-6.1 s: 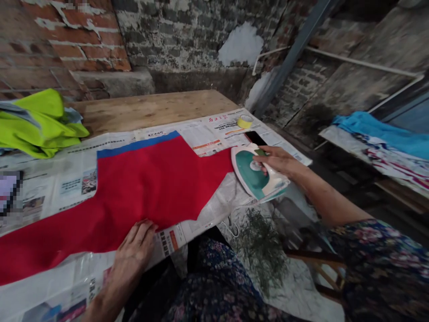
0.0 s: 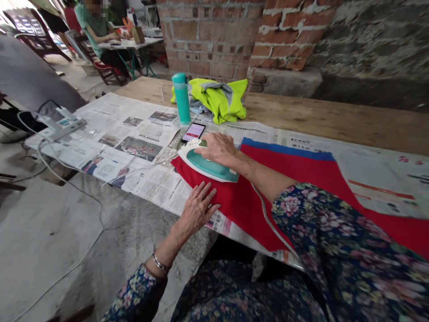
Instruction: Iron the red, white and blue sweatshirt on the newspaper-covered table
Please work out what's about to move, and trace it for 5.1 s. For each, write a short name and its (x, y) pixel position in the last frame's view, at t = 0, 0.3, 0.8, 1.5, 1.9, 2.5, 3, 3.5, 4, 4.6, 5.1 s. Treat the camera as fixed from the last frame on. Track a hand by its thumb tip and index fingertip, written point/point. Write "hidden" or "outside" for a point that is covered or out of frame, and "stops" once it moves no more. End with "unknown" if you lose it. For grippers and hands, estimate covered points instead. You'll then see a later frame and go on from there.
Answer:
white and teal steam iron: (208, 161) (204, 162) (238, 155) (291, 163) (303, 194) (287, 220) (295, 219) (279, 160) (376, 171) (351, 192) (315, 220)
left hand: (217, 206)/(217, 191) (216, 205)/(217, 191) (215, 204)/(216, 190) (212, 203)/(213, 189) (209, 197)/(209, 185) (201, 191)/(204, 182) (198, 192)/(206, 184) (199, 192)/(207, 183) (200, 190)/(205, 182) (201, 187)/(202, 180) (201, 187)/(200, 178)
right hand: (195, 151)/(199, 143) (189, 154)/(192, 148) (227, 145)/(229, 141) (281, 143)/(284, 145) (291, 176)/(291, 169) (273, 208)/(269, 198) (277, 199)/(274, 192) (272, 144)/(274, 143) (369, 146)/(382, 144) (344, 172)/(346, 171) (310, 205)/(307, 193)

